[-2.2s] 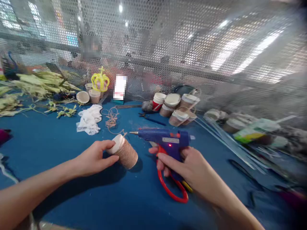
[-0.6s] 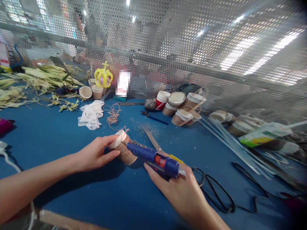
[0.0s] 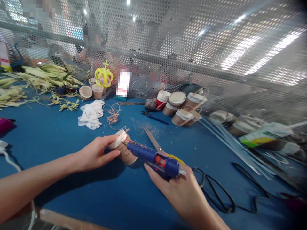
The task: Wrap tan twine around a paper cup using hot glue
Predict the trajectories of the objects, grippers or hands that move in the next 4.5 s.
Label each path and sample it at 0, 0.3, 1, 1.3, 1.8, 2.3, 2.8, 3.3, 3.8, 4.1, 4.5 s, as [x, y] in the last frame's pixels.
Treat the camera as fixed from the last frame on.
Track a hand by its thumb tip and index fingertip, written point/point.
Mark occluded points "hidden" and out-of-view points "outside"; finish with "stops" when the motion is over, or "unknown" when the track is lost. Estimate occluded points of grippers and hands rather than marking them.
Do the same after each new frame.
blue hot glue gun: [157, 161] [157, 161] [159, 158] [159, 157] [160, 156] [160, 154] [157, 157] [161, 149] [163, 140] [168, 125] [162, 128]
right hand: [151, 161]/[147, 164] [152, 160]/[146, 165] [151, 160]/[148, 165] [151, 161]/[147, 166] [150, 159]/[147, 165] [151, 158]/[149, 164] [149, 161]/[147, 165] [151, 156]/[150, 163] [153, 148]/[154, 153] [166, 128]/[168, 136] [158, 124]/[162, 133]

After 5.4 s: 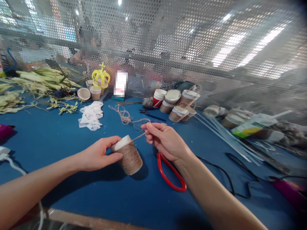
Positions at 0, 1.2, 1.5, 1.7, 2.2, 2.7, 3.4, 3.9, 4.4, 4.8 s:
twine-wrapped paper cup: [129, 156] [130, 163] [131, 163] [131, 158] [128, 142] [128, 141] [126, 143] [126, 146] stops
blue hot glue gun: hidden [165, 127] [165, 127] [165, 127] [165, 127] [165, 127] [165, 127] [165, 123] [165, 119] [165, 146]
left hand: [123, 154]/[126, 151] [120, 162]/[123, 162] [121, 163]/[126, 161] [120, 159]/[125, 156] [120, 146]/[123, 141] [119, 147]/[121, 142] [120, 148]/[122, 148] [120, 151]/[120, 152] [120, 150]/[120, 150] [121, 148]/[122, 149]
right hand: [145, 124]/[142, 128] [137, 134]/[134, 139] [132, 136]/[132, 142] [138, 130]/[126, 140] [131, 143]/[127, 138] [126, 150]/[131, 133] [123, 156]/[129, 135] [154, 124]/[153, 128] [166, 129]/[168, 122] [150, 152]/[151, 154]

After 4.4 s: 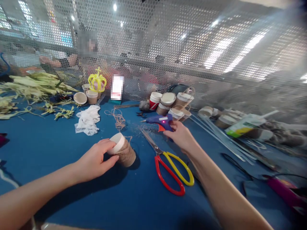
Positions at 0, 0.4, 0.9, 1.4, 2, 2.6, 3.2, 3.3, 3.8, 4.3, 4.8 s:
blue hot glue gun: [162, 121] [161, 150] [153, 166] [154, 163] [157, 154] [157, 154] [155, 158] [154, 160] [148, 166] [156, 158] [157, 151]
left hand: [117, 154]/[117, 154] [118, 153]/[120, 154] [120, 153]/[127, 146] [119, 153]/[126, 145] [118, 153]/[123, 144] [115, 154]/[123, 140] [116, 154]/[123, 141] [116, 154]/[124, 141] [117, 154]/[126, 143] [116, 154]/[125, 141] [115, 153]/[122, 139]
right hand: [163, 131]/[165, 125] [147, 157]/[148, 158] [144, 169]/[147, 173] [145, 167]/[146, 169] [146, 160]/[146, 162] [145, 160]/[150, 170] [145, 163]/[147, 167] [143, 165]/[148, 171] [140, 171]/[144, 174] [146, 162]/[145, 164] [146, 157]/[143, 158]

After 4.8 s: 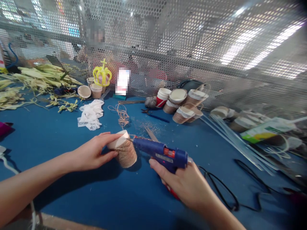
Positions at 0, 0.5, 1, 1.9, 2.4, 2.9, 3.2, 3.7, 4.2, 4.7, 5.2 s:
blue hot glue gun: [163, 153] [163, 151] [164, 153] [165, 153] [162, 161] [157, 165] [163, 158] [162, 148] [172, 124] [165, 128] [167, 132]
right hand: [150, 158]/[146, 158] [150, 156]/[150, 161] [150, 158]/[152, 166] [149, 159]/[151, 166] [148, 166]/[144, 162] [146, 170]/[143, 169] [147, 163]/[147, 167] [149, 155]/[152, 163] [166, 131]/[168, 135] [165, 128]/[166, 130] [138, 145]/[133, 140]

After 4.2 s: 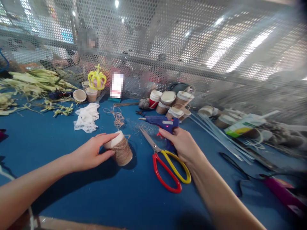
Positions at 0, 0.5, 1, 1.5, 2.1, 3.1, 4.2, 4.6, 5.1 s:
twine-wrapped paper cup: [120, 148] [120, 148] [122, 153] [120, 155] [121, 156] [122, 157] [119, 168] [118, 168] [117, 169]
blue hot glue gun: [163, 123] [158, 127] [161, 130] stops
loose tan twine: [118, 118] [118, 118] [118, 118] [117, 119] [118, 120] [119, 120] [120, 123] stops
left hand: [113, 150]/[120, 134] [114, 150]/[120, 134] [115, 153]/[122, 138] [114, 154]/[123, 140] [116, 157]/[124, 146] [116, 159]/[119, 156] [113, 162]/[117, 158] [113, 157]/[118, 154] [111, 158]/[109, 160]
right hand: [158, 129]/[161, 134] [158, 128]/[159, 129] [134, 144]/[128, 140] [129, 153]/[129, 153] [132, 149]/[131, 155] [134, 146]/[132, 147] [130, 154]/[129, 154] [129, 155]/[127, 156] [127, 156]/[125, 158]

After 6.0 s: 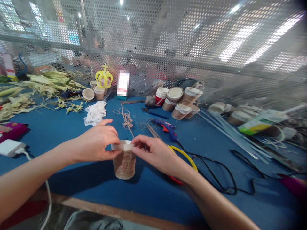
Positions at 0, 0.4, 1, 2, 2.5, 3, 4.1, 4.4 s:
twine-wrapped paper cup: [124, 160] [125, 159] [125, 159] [125, 158] [126, 139] [130, 151] [128, 136] [128, 136]
blue hot glue gun: [166, 127] [166, 127] [166, 127] [166, 127] [166, 127] [166, 127] [168, 126] [168, 118]
loose tan twine: [127, 120] [127, 118] [126, 117] [128, 115] [127, 108] [125, 109] [123, 99] [123, 99]
left hand: [118, 149]/[116, 151] [115, 153]/[120, 149] [121, 154]/[122, 151] [129, 154]/[123, 155] [123, 138]/[123, 142] [128, 151]/[123, 154] [124, 135]/[121, 140] [123, 135]/[118, 141]
right hand: [134, 148]/[131, 150] [134, 148]/[132, 150] [135, 148]/[132, 149] [133, 147]/[131, 149] [131, 127]/[127, 129] [124, 108]/[122, 109] [168, 130]/[170, 132] [170, 125]/[171, 124]

